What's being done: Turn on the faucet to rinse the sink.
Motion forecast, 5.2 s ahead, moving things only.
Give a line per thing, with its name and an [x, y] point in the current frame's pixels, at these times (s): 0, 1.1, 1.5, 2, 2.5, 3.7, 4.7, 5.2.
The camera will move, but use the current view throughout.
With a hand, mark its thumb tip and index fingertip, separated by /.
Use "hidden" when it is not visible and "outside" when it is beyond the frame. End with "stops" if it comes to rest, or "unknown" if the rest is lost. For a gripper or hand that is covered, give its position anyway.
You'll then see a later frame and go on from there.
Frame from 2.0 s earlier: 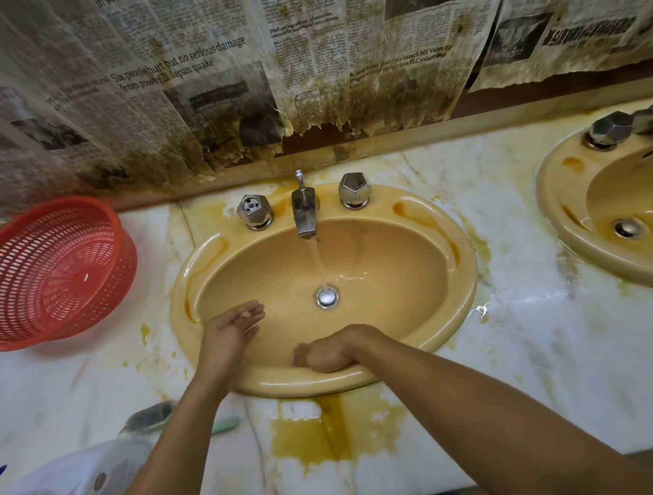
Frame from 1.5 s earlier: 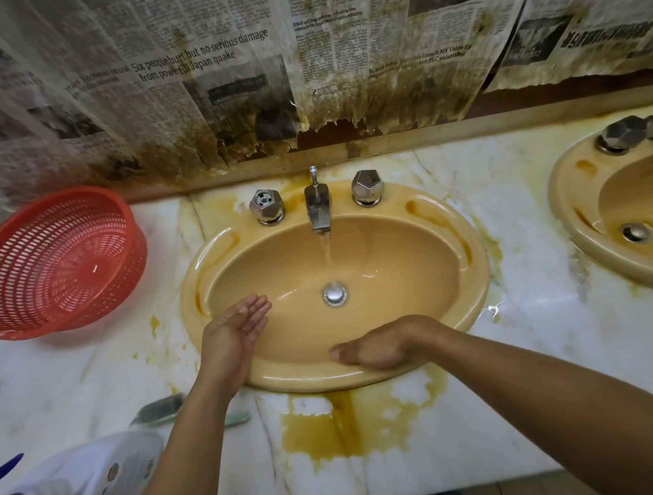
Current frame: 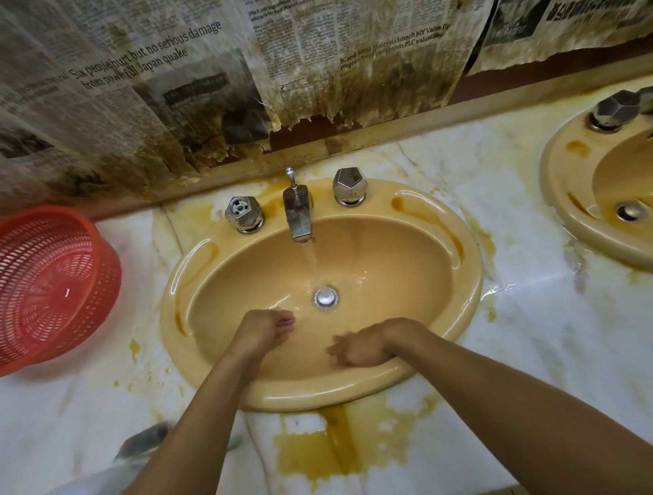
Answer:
left hand: [282, 313]/[294, 320] [302, 267]/[321, 266] [360, 255]/[385, 261] [272, 310]/[287, 303] [285, 307]/[296, 301] [290, 306]/[308, 300] [278, 265]/[292, 242] [294, 278]/[312, 253]
right hand: [337, 361]/[332, 350] [407, 312]/[405, 313] [408, 314]/[402, 318] [405, 311]/[395, 291] [394, 308]/[377, 285] [377, 285]/[358, 251] [344, 245]/[323, 240] [362, 275]/[337, 276]

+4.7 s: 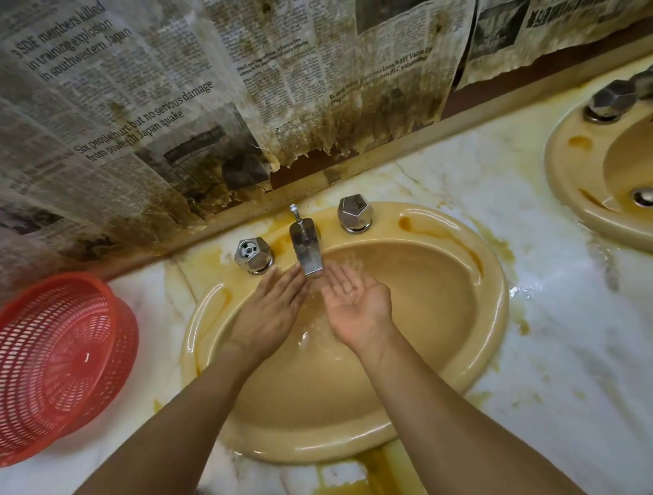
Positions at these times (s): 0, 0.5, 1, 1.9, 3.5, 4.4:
left hand: [293, 303]/[304, 277] [311, 312]/[326, 284] [286, 335]/[301, 301] [317, 300]/[333, 298] [286, 286]/[328, 280] [280, 248]/[295, 244]
right hand: [357, 274]/[335, 271] [380, 302]/[355, 305] [353, 279]/[329, 290] [407, 295]/[400, 283] [358, 290]/[337, 272] [341, 278]/[322, 283]

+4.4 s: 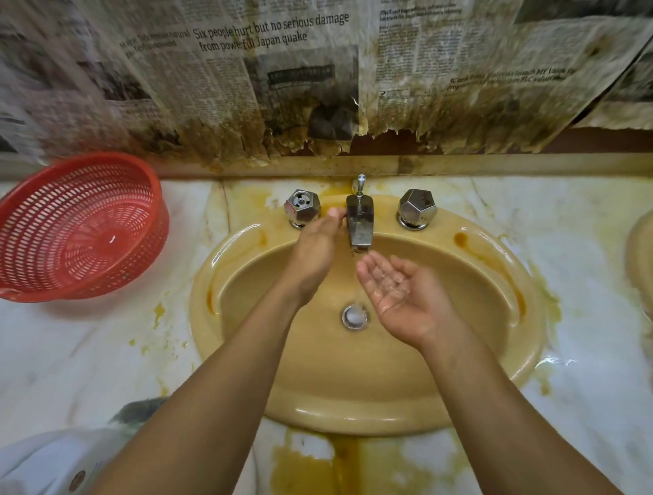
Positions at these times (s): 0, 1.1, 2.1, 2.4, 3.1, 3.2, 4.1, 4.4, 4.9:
left hand: [339, 209]/[350, 213] [330, 195]/[336, 196] [334, 205]/[356, 197] [345, 179]/[360, 186] [341, 186]/[351, 201] [343, 177]/[350, 201] [329, 224]/[305, 194] [329, 216]/[304, 194] [309, 193]/[309, 191]
right hand: [384, 262]/[364, 260] [402, 221]/[374, 227] [417, 217]/[385, 220] [424, 236]/[398, 237] [401, 182]/[368, 198] [415, 199]/[387, 206] [379, 247]/[348, 247] [379, 243]/[347, 243] [401, 217]/[379, 215]

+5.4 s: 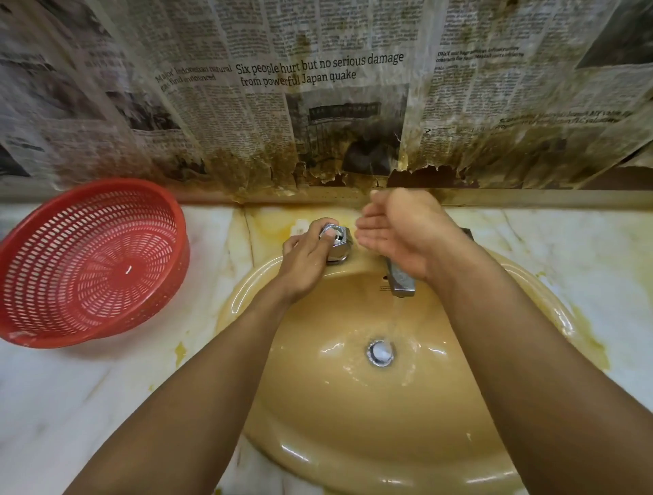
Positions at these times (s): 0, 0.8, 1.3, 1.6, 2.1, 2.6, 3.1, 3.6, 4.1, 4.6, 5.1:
left hand: [331, 230]/[340, 227] [335, 283]/[310, 232] [336, 282]/[309, 234] [338, 278]/[310, 241] [355, 256]/[327, 233] [336, 239]/[331, 219] [336, 229]/[344, 226] [319, 283]/[308, 239] [334, 283]/[311, 236] [336, 285]/[311, 235] [338, 288]/[311, 228]
right hand: [372, 197]/[360, 213] [397, 276]/[364, 273] [394, 272]/[356, 274] [391, 277]/[354, 275] [416, 291]/[390, 286] [438, 238]/[411, 240] [432, 228]/[411, 227] [400, 290]/[372, 285] [413, 231]/[389, 237] [438, 296]/[413, 297] [417, 257]/[389, 262]

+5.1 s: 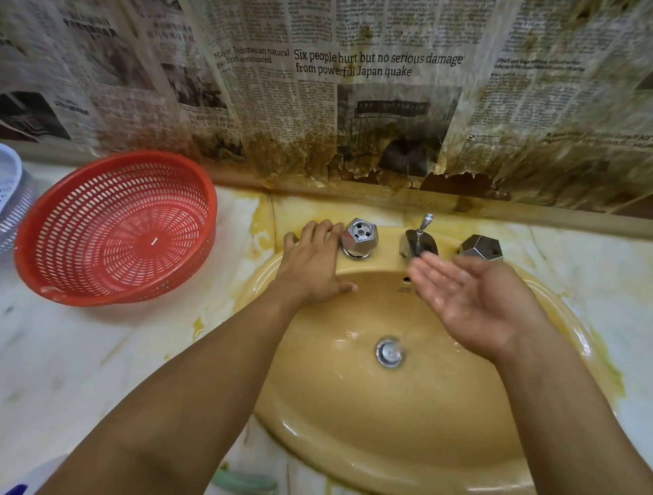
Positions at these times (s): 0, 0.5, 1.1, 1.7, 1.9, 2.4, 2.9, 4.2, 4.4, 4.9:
left hand: [357, 284]/[337, 221] [355, 283]/[331, 221] [307, 294]/[274, 249] [308, 294]/[278, 250] [307, 294]/[278, 248] [302, 295]/[279, 249] [293, 311]/[285, 261] [260, 350]/[253, 305] [278, 329]/[268, 278] [322, 297]/[325, 235]
right hand: [448, 260]/[419, 262] [449, 290]/[417, 299] [429, 304]/[416, 301] [404, 298]/[382, 295] [425, 313]/[409, 308] [392, 291]/[362, 292] [425, 307]/[407, 302] [405, 296]/[381, 291] [326, 259]/[301, 268] [434, 303]/[418, 298]

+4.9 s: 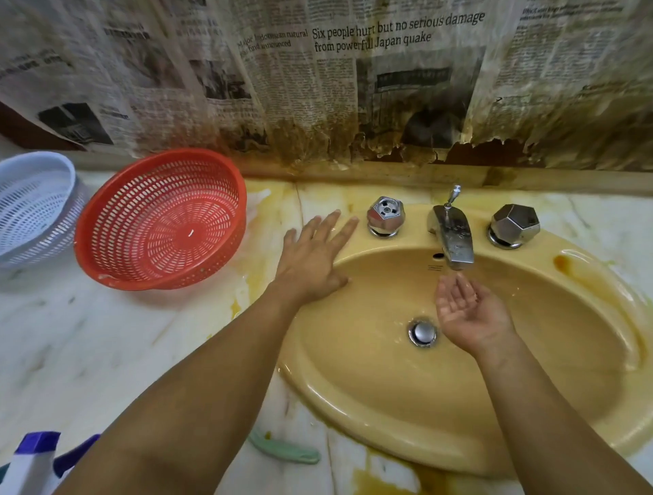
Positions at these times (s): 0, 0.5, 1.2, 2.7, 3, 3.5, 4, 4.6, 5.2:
left hand: [351, 278]/[351, 215] [342, 267]/[340, 223] [315, 349]/[282, 308] [343, 379]/[314, 334] [352, 378]/[311, 328] [323, 417]/[323, 356] [364, 455]/[353, 391] [334, 439]/[334, 369] [332, 445]/[340, 373]
right hand: [466, 278]/[450, 274] [346, 253]/[328, 257] [427, 281]/[404, 275] [348, 298]/[330, 319] [434, 293]/[407, 304] [465, 278]/[442, 273] [395, 349]/[367, 366] [474, 344]/[443, 351] [455, 283]/[438, 276]

